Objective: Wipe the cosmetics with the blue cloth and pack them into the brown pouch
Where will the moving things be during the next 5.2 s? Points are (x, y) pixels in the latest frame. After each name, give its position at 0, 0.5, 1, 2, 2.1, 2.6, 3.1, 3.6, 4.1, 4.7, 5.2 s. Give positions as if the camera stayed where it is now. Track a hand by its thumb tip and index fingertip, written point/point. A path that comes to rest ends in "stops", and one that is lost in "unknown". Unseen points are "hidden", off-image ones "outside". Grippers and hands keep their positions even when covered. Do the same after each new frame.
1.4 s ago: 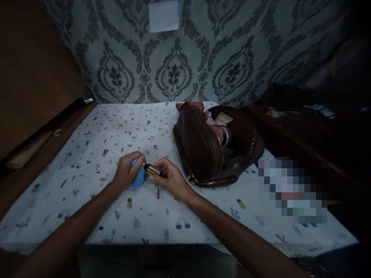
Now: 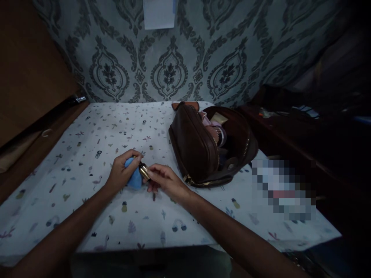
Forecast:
blue cloth: (134, 176) (134, 177) (141, 177) (132, 179) (131, 179) (135, 169) (135, 167) (142, 163) (142, 170) stops
gold and black cosmetic tube: (144, 171) (144, 171) (146, 164) (143, 168) (143, 168) (147, 162) (148, 163) (152, 159) (149, 158) hidden hidden
left hand: (141, 157)/(141, 162) (141, 157)/(139, 163) (147, 162)/(148, 154) (135, 148)/(135, 159) (134, 148)/(135, 159) (135, 160)/(135, 145) (136, 151)/(136, 152) (139, 157)/(139, 156) (145, 159)/(138, 157) (143, 158)/(142, 160) (142, 156)/(138, 165)
right hand: (147, 171)/(146, 174) (147, 172)/(146, 173) (151, 166)/(148, 169) (147, 172)/(146, 173) (147, 172)/(147, 173) (152, 163)/(147, 167) (151, 166)/(148, 167) (154, 163)/(151, 167) (145, 175)/(152, 170) (145, 184)/(154, 177) (143, 187)/(150, 179)

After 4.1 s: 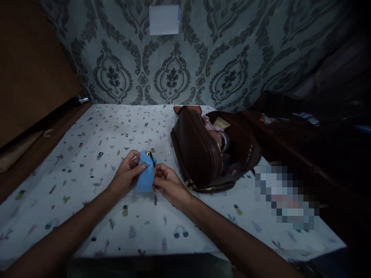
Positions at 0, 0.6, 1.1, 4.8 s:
gold and black cosmetic tube: (152, 161) hidden hidden (268, 161)
left hand: (148, 163)/(140, 160) (146, 161)/(145, 163) (144, 160)/(141, 168) unknown
right hand: (148, 179)/(155, 174) (147, 188)/(156, 181) (145, 191)/(152, 183) (283, 175)/(280, 155)

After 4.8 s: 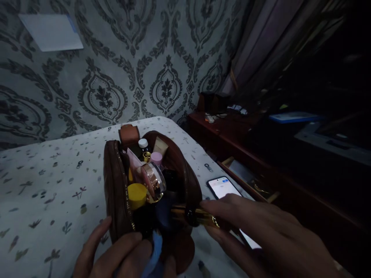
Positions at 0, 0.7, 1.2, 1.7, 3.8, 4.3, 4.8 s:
blue cloth: hidden hidden (148, 270) (147, 274) outside outside hidden
gold and black cosmetic tube: (194, 216) (178, 207) (158, 198) (153, 193) stops
right hand: (218, 231)/(204, 203) (192, 214)/(175, 197) (164, 201)/(154, 193) (157, 196)/(147, 188) unknown

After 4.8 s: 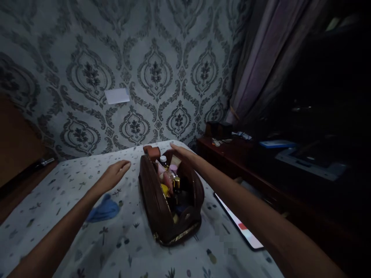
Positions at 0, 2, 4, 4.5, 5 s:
left hand: (133, 163)/(132, 166) (161, 154)/(165, 149) unknown
right hand: (163, 143)/(162, 150) (169, 152)/(167, 150) (195, 175)/(185, 169) (184, 192)/(187, 173) (174, 183)/(178, 161)

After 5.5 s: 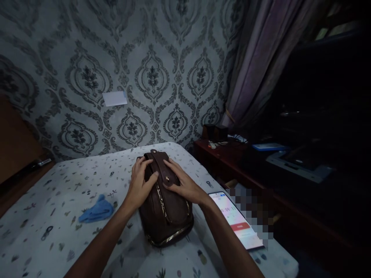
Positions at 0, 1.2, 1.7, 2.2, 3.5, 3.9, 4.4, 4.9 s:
left hand: (155, 171)/(153, 162) (142, 154)/(142, 158) (143, 152)/(141, 152) (145, 149)/(143, 150) (157, 142)/(156, 141) (157, 143)/(157, 144) unknown

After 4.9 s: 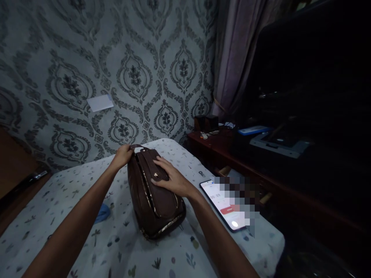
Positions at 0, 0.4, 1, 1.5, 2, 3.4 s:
right hand: (151, 182)/(151, 162) (151, 184)/(151, 163) (151, 184)/(151, 164) (153, 180)/(152, 163) (154, 183)/(157, 167) (158, 187)/(146, 176)

